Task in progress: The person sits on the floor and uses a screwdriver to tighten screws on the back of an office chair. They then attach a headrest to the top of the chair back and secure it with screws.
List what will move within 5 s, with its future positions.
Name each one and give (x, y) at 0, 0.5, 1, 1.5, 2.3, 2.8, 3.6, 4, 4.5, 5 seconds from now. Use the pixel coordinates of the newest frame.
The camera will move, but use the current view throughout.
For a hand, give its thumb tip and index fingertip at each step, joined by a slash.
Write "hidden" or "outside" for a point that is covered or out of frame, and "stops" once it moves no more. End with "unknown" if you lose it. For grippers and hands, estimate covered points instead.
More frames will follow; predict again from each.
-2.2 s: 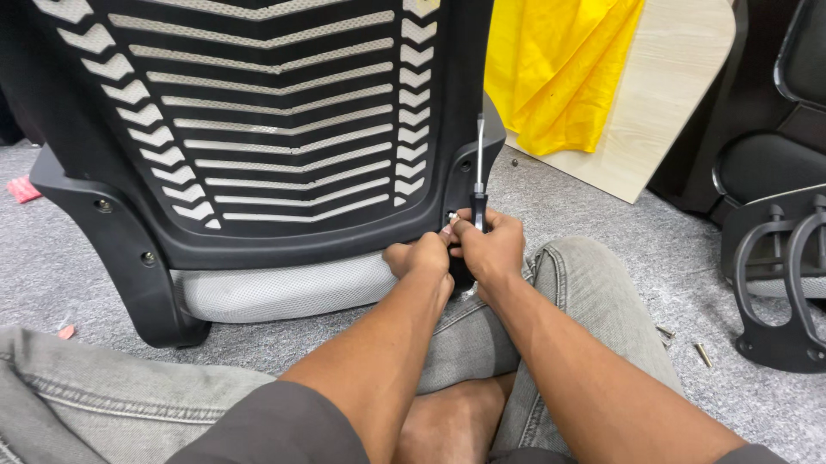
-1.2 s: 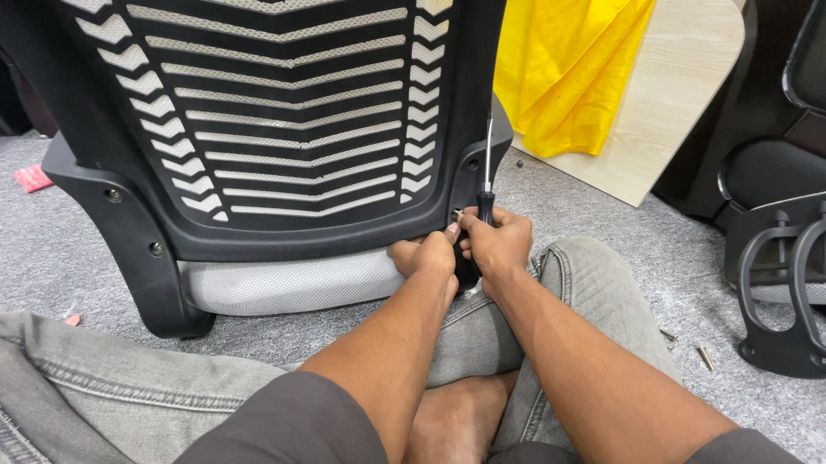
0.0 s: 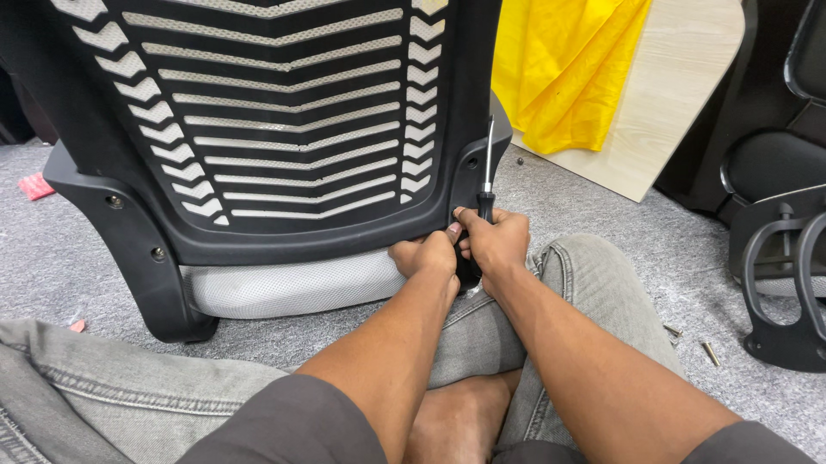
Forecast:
black-handled screwdriver: (487, 192) (486, 192) (488, 195) (491, 196) (485, 196) (498, 198) (494, 196) (492, 195) (499, 198) (491, 232)
left hand: (453, 227)/(420, 237) (453, 223)/(428, 240) (452, 221)/(433, 236) (453, 220)/(436, 232) (452, 222)/(446, 235) (454, 223)/(448, 230) (451, 225)/(445, 231) (452, 225)/(449, 233) (451, 221)/(443, 230) (454, 211)/(428, 230)
right hand: (458, 212)/(460, 225) (458, 211)/(460, 230) (459, 212)/(460, 227) (459, 209)/(463, 228) (451, 214)/(458, 224) (463, 219)/(465, 218) (462, 218)/(464, 214) (456, 213)/(461, 219) (459, 219)/(471, 221) (494, 261)/(517, 229)

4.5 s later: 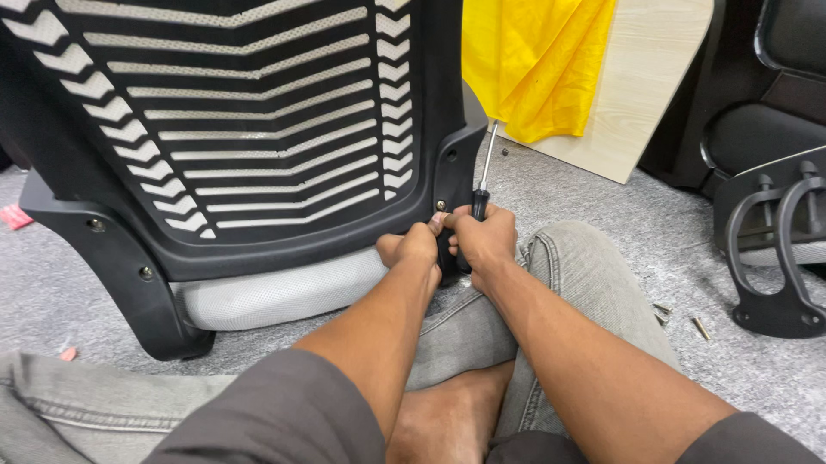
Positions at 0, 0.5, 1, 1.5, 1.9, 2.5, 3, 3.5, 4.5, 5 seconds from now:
black-handled screwdriver: (480, 192) (473, 227) (473, 247) (469, 245) (476, 234) (481, 225) (482, 230) (473, 227) (479, 222) (476, 228)
left hand: (436, 219)/(429, 229) (437, 209)/(414, 230) (435, 205)/(416, 229) (434, 201)/(418, 227) (434, 198)/(420, 227) (445, 209)/(422, 237) (446, 216)/(412, 237) (444, 215)/(424, 231) (428, 201)/(423, 218) (429, 203)/(424, 218)
right hand: (443, 216)/(454, 217) (479, 255)/(500, 221) (483, 273)/(486, 247) (476, 274)/(484, 241) (492, 242)/(507, 229) (507, 223)/(522, 232) (504, 230)/(489, 234) (485, 227)/(476, 240) (489, 229)/(492, 232) (476, 225)/(480, 229)

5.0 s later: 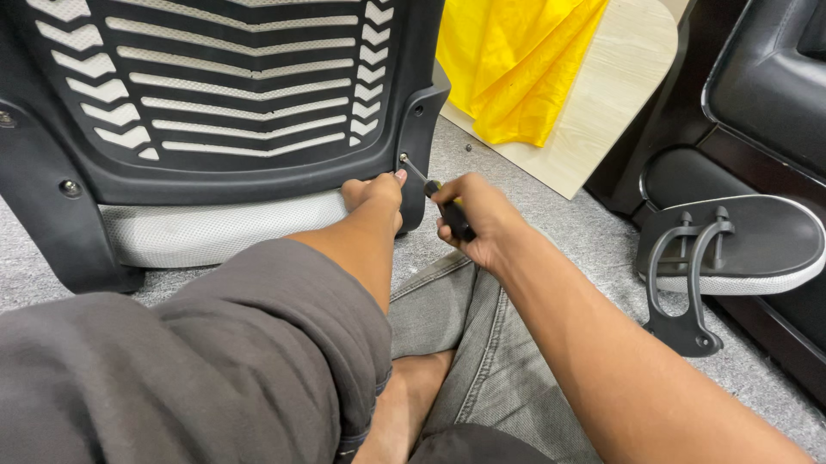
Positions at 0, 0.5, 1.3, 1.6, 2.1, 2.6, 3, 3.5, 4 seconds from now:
right hand: (438, 189)/(440, 195) (439, 186)/(432, 195) (451, 202)/(459, 196) (451, 188)/(436, 199) (450, 189)/(442, 206) (447, 210)/(445, 188) (441, 205)/(441, 185) (441, 187)/(434, 189) (450, 198)/(455, 196)

